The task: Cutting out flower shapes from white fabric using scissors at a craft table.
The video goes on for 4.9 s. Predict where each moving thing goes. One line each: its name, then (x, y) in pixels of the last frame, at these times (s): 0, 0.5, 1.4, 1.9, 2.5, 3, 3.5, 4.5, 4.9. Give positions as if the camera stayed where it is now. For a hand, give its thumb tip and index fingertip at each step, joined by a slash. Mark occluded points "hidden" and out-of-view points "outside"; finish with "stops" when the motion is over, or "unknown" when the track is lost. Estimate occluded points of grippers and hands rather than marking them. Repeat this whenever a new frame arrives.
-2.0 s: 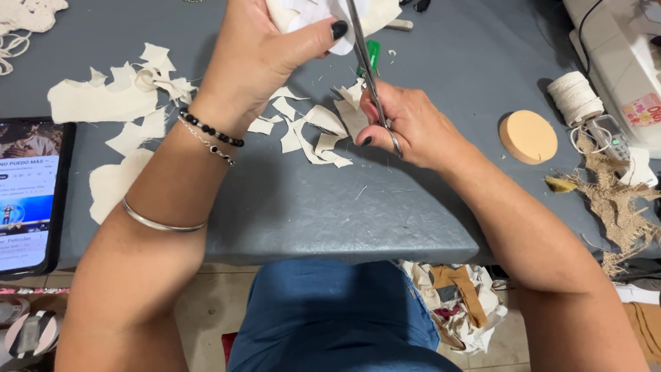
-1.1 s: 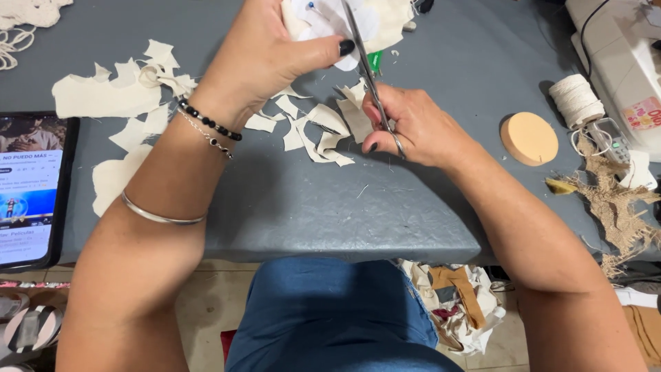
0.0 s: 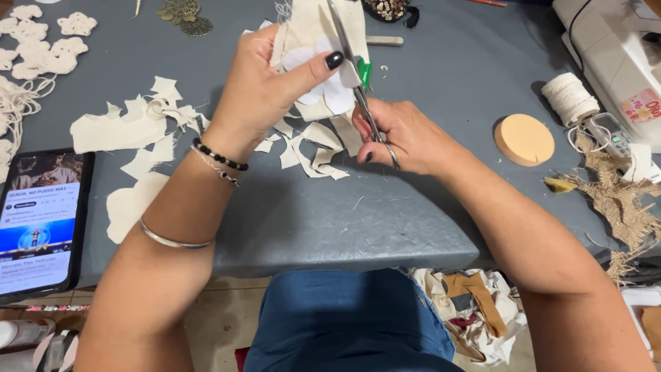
metal scissors: (359, 91) (360, 91) (359, 87) (372, 75) (373, 84) (374, 79) (363, 86) (374, 58) (358, 78)
cream fabric with pinned white flower template: (322, 60) (324, 65) (314, 63) (326, 72) (315, 86) (328, 75) (318, 64) outside (303, 12)
left hand: (337, 60)/(330, 52) (336, 57)/(336, 40) (326, 40)/(321, 29) (336, 55)/(331, 32) (330, 70)/(331, 49) (334, 65)/(327, 65) (333, 54)/(316, 62) (299, 19)/(295, 8) (322, 33)/(314, 19)
right hand: (359, 155)/(368, 134) (350, 145)/(366, 132) (349, 147)/(372, 129) (366, 144)/(382, 123) (370, 148)/(384, 127) (368, 143)/(378, 125) (357, 149)/(375, 128) (357, 127)/(380, 116) (349, 144)/(367, 127)

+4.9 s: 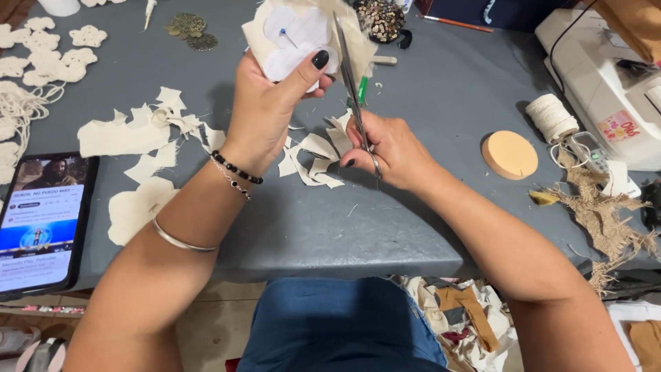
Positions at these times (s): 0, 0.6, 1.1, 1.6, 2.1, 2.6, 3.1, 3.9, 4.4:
metal scissors: (353, 99) (359, 103) (356, 100) (351, 98) (353, 102) (352, 99) (350, 106) (347, 112) (355, 95)
cream fabric with pinned white flower template: (304, 39) (318, 53) (311, 51) (305, 51) (312, 57) (310, 54) (317, 61) (326, 70) (333, 57)
left hand: (321, 59)/(314, 46) (333, 76)/(313, 51) (329, 70)/(310, 49) (324, 67)/(308, 49) (325, 70)/(309, 29) (325, 67)/(303, 50) (314, 84)/(306, 65) (320, 93)/(318, 55) (317, 78)/(305, 20)
right hand: (343, 159)/(361, 143) (347, 165)/(358, 142) (346, 160)/(364, 143) (346, 158)/(369, 141) (350, 160)/(372, 141) (349, 159)/(373, 140) (351, 168)/(370, 145) (349, 170)/(370, 146) (356, 164)/(371, 143)

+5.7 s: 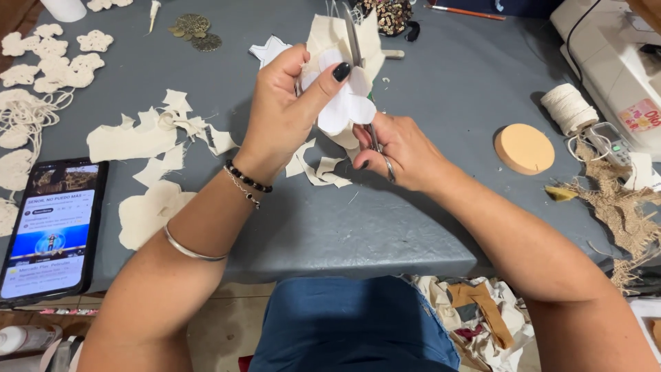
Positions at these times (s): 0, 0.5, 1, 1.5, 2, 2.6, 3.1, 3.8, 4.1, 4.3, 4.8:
metal scissors: (365, 101) (360, 99) (356, 99) (357, 101) (357, 97) (371, 116) (367, 122) (365, 122) (370, 114) (379, 105) (377, 107)
cream fabric with pinned white flower template: (339, 83) (328, 82) (315, 79) (325, 102) (314, 99) (321, 115) (319, 123) (324, 129) (326, 115) (332, 93) (326, 74)
left hand: (342, 69)/(330, 83) (332, 61)/(334, 60) (317, 49)/(317, 51) (334, 75)/(327, 86) (330, 74)/(321, 81) (342, 93)/(340, 92) (336, 106)/(337, 102) (346, 113)/(346, 113) (345, 109)/(335, 91) (340, 100)/(331, 76) (334, 77)/(326, 47)
right hand: (361, 160)/(369, 145) (350, 159)/(373, 142) (350, 159)/(378, 138) (358, 165)/(376, 141) (363, 163)/(386, 143) (386, 181)/(395, 160) (380, 183)/(396, 160) (379, 184)/(392, 162) (379, 175)/(393, 156) (379, 167)/(396, 150) (376, 168)/(395, 148)

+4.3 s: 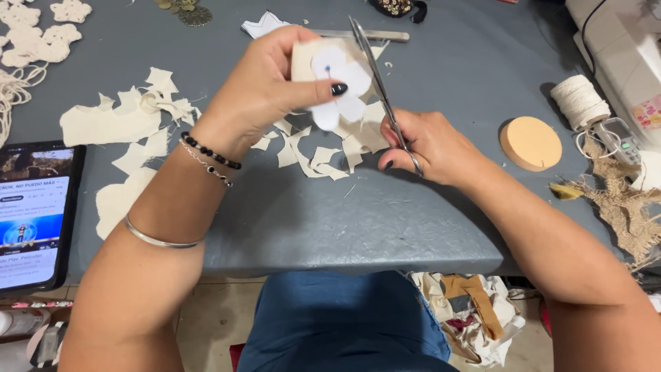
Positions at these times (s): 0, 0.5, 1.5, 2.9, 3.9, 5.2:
metal scissors: (382, 93) (380, 96) (371, 100) (370, 109) (372, 107) (381, 104)
cream fabric with pinned white flower template: (332, 79) (326, 57) (314, 47) (338, 63) (344, 53) (355, 94)
left hand: (341, 88)/(331, 59) (335, 61)/(327, 26) (328, 59)/(316, 25) (338, 79)/(328, 26) (341, 71)/(327, 16) (358, 76)/(350, 88)
right hand: (380, 162)/(398, 142) (376, 162)/(397, 141) (374, 168)/(397, 147) (379, 176)/(395, 152) (379, 174)/(395, 151) (386, 175)/(389, 150)

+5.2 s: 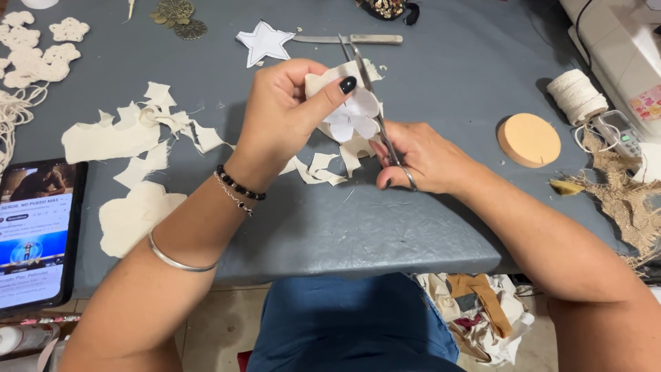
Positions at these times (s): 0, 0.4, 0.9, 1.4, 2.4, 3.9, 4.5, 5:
metal scissors: (374, 110) (377, 107) (378, 109) (376, 109) (372, 105) (367, 115) stops
cream fabric with pinned white flower template: (347, 101) (356, 109) (354, 108) (344, 100) (316, 80) (320, 109) (322, 121) (311, 103)
left hand: (349, 84)/(342, 96) (356, 92)/(353, 99) (353, 88)/(352, 95) (346, 77)/(341, 92) (324, 52)/(325, 61) (337, 95)/(337, 96) (341, 106)/(339, 107) (331, 101)/(313, 109)
right hand: (382, 180)/(385, 154) (380, 178)/(381, 155) (374, 173)/(388, 154) (374, 171)/(392, 150) (373, 172)/(397, 148) (376, 180)/(389, 154) stops

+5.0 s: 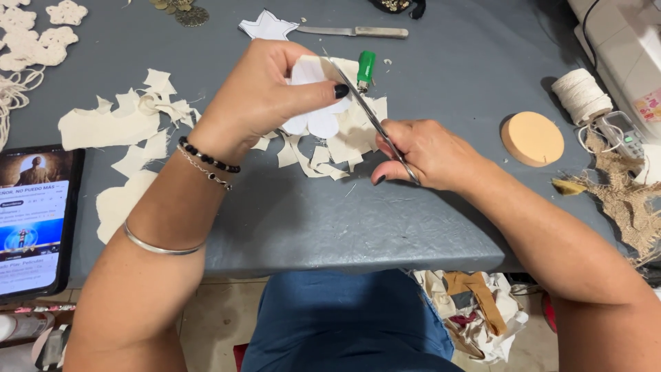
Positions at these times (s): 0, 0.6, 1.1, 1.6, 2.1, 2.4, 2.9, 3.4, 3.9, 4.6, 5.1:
metal scissors: (369, 113) (368, 111) (375, 100) (373, 106) (378, 105) (374, 107) (372, 114) (373, 115) (381, 109) (388, 103) (384, 103)
cream fabric with pinned white flower template: (318, 95) (310, 69) (319, 48) (326, 46) (333, 57) (327, 58) (334, 71) (339, 76) (352, 90) (367, 96) (369, 92)
left hand: (338, 93)/(319, 101) (333, 76)/(319, 51) (336, 62)/(316, 27) (341, 65)/(316, 24) (349, 71)/(324, 29) (340, 75)/(319, 33) (340, 90)/(327, 37) (346, 95)/(334, 42) (353, 96)/(344, 62) (362, 81)/(358, 83) (360, 79)/(350, 93)
right hand: (375, 178)/(392, 153) (375, 176)/(394, 154) (375, 167)/(396, 148) (377, 174)/(392, 151) (380, 173)/(395, 150) (377, 175)/(396, 150) (378, 178)/(391, 153) (378, 175)/(394, 151) (389, 173)/(391, 152) (390, 169)/(391, 154) (381, 168)/(392, 154)

